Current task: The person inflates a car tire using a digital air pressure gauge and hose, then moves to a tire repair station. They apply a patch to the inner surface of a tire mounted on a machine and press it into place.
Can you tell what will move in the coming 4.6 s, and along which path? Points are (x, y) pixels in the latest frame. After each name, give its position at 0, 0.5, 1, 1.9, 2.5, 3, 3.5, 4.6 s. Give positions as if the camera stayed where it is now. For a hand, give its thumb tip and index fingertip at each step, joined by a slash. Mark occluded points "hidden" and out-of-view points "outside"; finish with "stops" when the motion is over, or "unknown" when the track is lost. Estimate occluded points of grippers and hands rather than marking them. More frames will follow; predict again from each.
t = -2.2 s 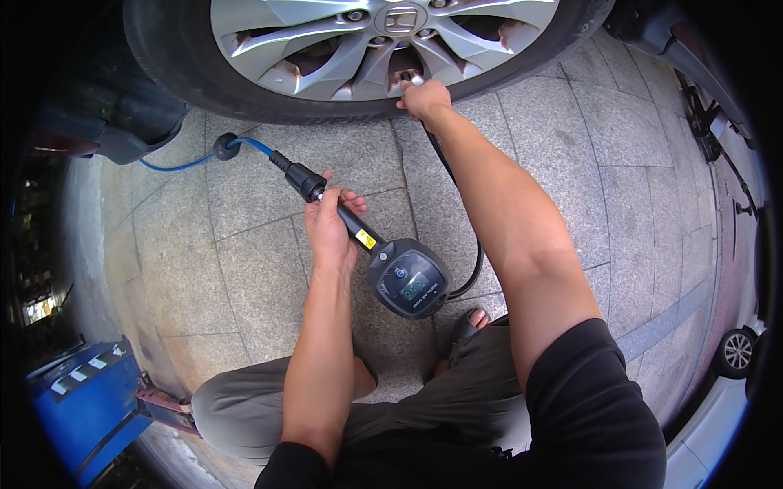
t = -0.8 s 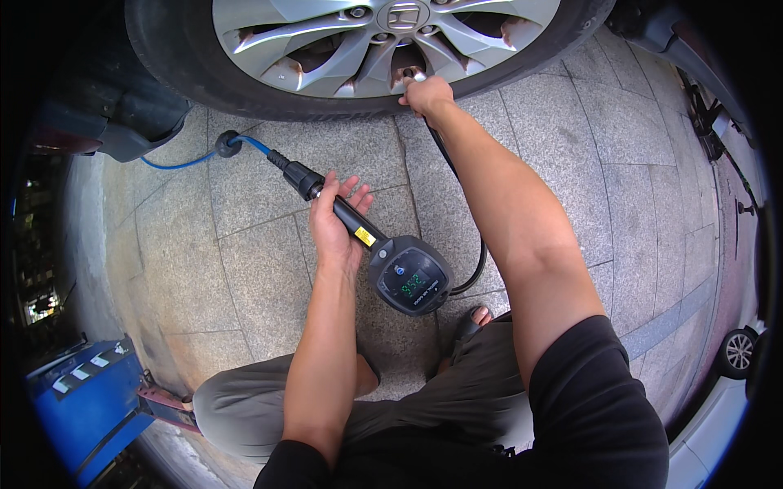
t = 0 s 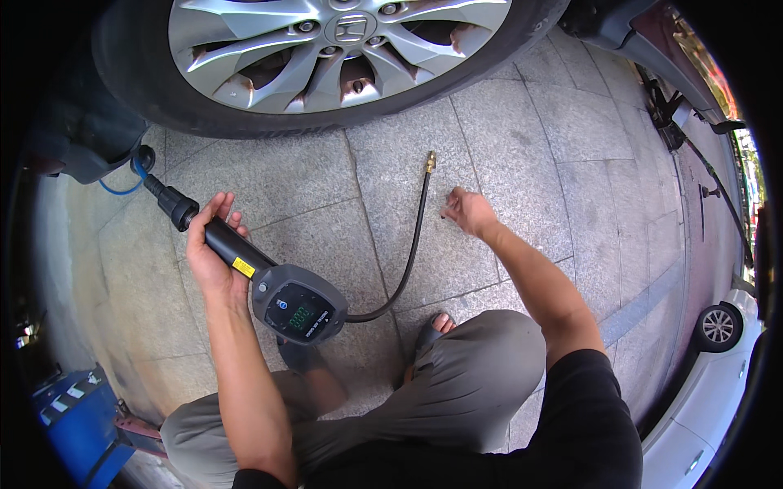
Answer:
digital tire inflator gauge with short black hose: (281, 291) (279, 304) (312, 293) (372, 249) (368, 251) (368, 248) (367, 244) (353, 254)
blue air hose with ball stopper: (142, 160) (78, 236) (98, 189) (152, 138) (158, 138) (157, 142) (154, 141) (149, 141)
small black valve cap: (443, 216) (408, 158) (363, 94) (358, 87) (359, 86) (354, 82) (353, 81) (322, 176)
left hand: (204, 206)/(220, 194) (177, 243)/(190, 254) (231, 224)/(248, 239) (325, 182)/(342, 201) (322, 187)/(336, 207) (324, 184)/(337, 205) (337, 187)/(334, 201) (315, 203)/(315, 214)
right hand: (446, 211)/(454, 204) (402, 140)/(411, 140) (363, 100)/(373, 99) (359, 94)/(364, 99) (358, 95)/(363, 101) (358, 94)/(370, 98) (358, 97)/(371, 99) (374, 135)/(381, 140)

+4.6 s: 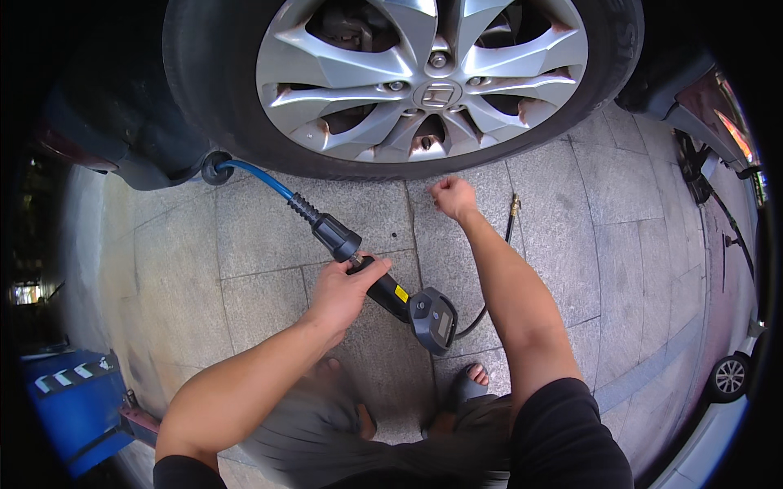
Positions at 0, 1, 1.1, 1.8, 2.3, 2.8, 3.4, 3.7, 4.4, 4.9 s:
digital tire inflator gauge with short black hose: (416, 312) (401, 357) (402, 358) (401, 358) (400, 356) (401, 355) (404, 354) stops
blue air hose with ball stopper: (218, 167) (203, 190) stops
small black valve cap: (394, 235) (429, 160) (429, 156) (427, 145) stops
left hand: (386, 261)/(383, 269) (367, 305)/(364, 313) (365, 306)/(363, 314) (369, 306)/(364, 311) (369, 306)/(364, 310) (368, 304)/(365, 308) (372, 303)/(368, 307) stops
right hand: (432, 188)/(438, 194) (424, 158)/(433, 163) (426, 152)/(434, 158) (425, 147)/(433, 154) (431, 141)/(417, 151) (434, 140)/(414, 152) stops

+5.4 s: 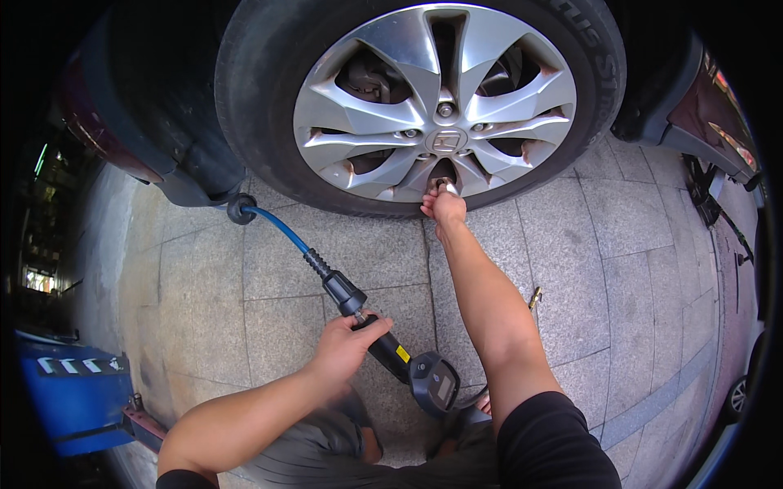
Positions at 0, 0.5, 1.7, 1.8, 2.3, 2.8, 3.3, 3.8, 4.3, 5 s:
digital tire inflator gauge with short black hose: (417, 370) (416, 372) (420, 354) (422, 348) outside hidden hidden hidden hidden hidden
blue air hose with ball stopper: (242, 209) (243, 209) (258, 200) (253, 192) hidden hidden hidden hidden hidden hidden
left hand: (389, 321)/(385, 327) (387, 322)/(383, 327) (372, 287)/(367, 293) (368, 278)/(365, 285) (48, 340)/(67, 377) unknown
right hand: (442, 182)/(429, 193) (443, 183)/(432, 192) (431, 265)/(438, 268) (461, 301)/(463, 301) outside unknown

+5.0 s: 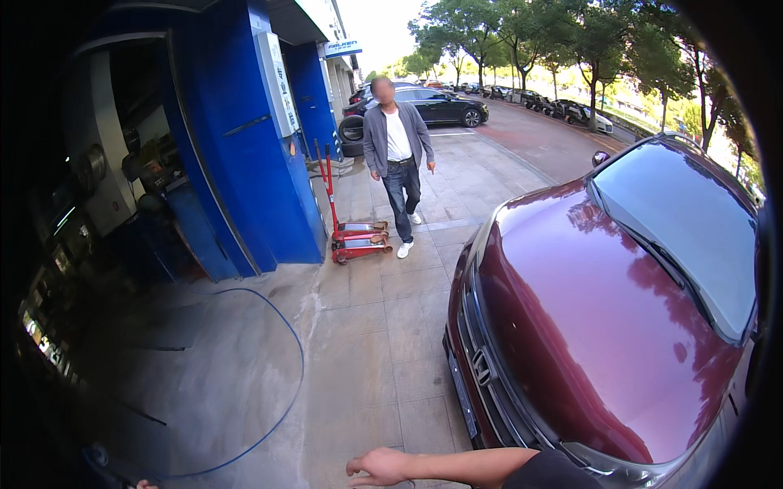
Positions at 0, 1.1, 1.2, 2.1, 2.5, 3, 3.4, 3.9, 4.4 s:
digital tire inflator gauge with short black hose: hidden (267, 444) (280, 444) (234, 354) (232, 332) hidden hidden hidden (213, 257)
blue air hose with ball stopper: (300, 379) (261, 312) (261, 313) (255, 305) (236, 278) (198, 264) (178, 253) (154, 241) (159, 244)
left hand: (140, 484)/(148, 482) (261, 428)/(256, 437) (270, 430)/(268, 438) (218, 355)/(220, 361) (225, 333)/(226, 336) (191, 317)/(192, 323) (163, 293)/(162, 300) (181, 291)/(184, 297) (203, 266)/(210, 267)
right hand: (352, 481)/(356, 474) (311, 299)/(317, 303) (294, 285)/(300, 290) (244, 233)/(246, 235) (209, 228)/(212, 230) (186, 220)/(188, 221) (161, 214)/(164, 214) (148, 202)/(152, 201) (138, 205)/(140, 208)

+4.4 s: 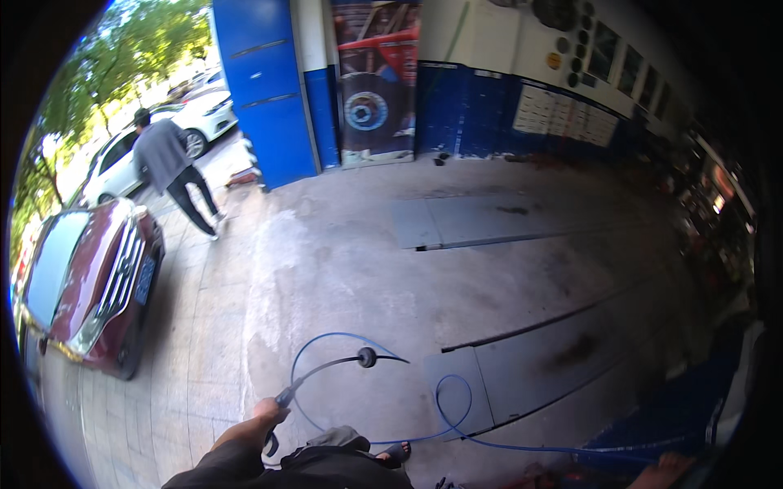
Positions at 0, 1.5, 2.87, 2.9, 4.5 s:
digital tire inflator gauge with short black hose: (273, 430) (248, 420) (356, 351) (363, 351) hidden
blue air hose with ball stopper: (443, 430) (365, 414) (483, 412) (494, 416) hidden
left hand: (291, 412)/(277, 411) (249, 398)/(247, 402) (379, 368)/(378, 362) (387, 371)/(388, 365) (386, 356)/(379, 359)
right hand: (693, 458)/(678, 464) (616, 407)/(592, 420) (632, 426)/(615, 420) (631, 435)/(616, 424) (663, 452)/(668, 464)

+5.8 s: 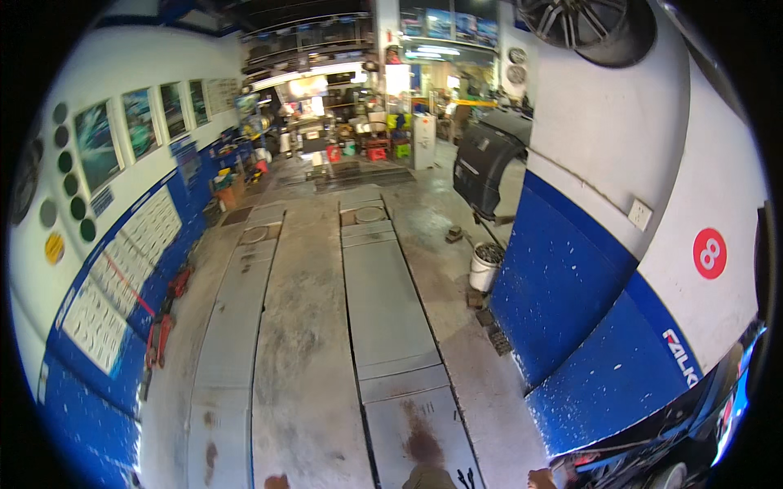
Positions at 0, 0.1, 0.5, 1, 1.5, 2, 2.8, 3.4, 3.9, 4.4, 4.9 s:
left hand: (290, 474)/(287, 481) (282, 421)/(285, 425) (322, 396)/(322, 401) (328, 313)/(326, 316) (344, 262)/(343, 265) (352, 228)/(351, 229) (393, 190)/(392, 191) (439, 151)/(439, 152) (486, 128)/(488, 129) (499, 152)/(499, 154) (489, 162)/(487, 163)
right hand: (526, 482)/(528, 478) (515, 482)/(519, 479) (487, 359)/(494, 373) (472, 325)/(474, 332) (457, 276)/(457, 279) (428, 197)/(430, 204) (446, 159)/(446, 162) (484, 136)/(482, 136) (485, 129)/(480, 132) (516, 173)/(519, 177) (538, 187)/(538, 190)

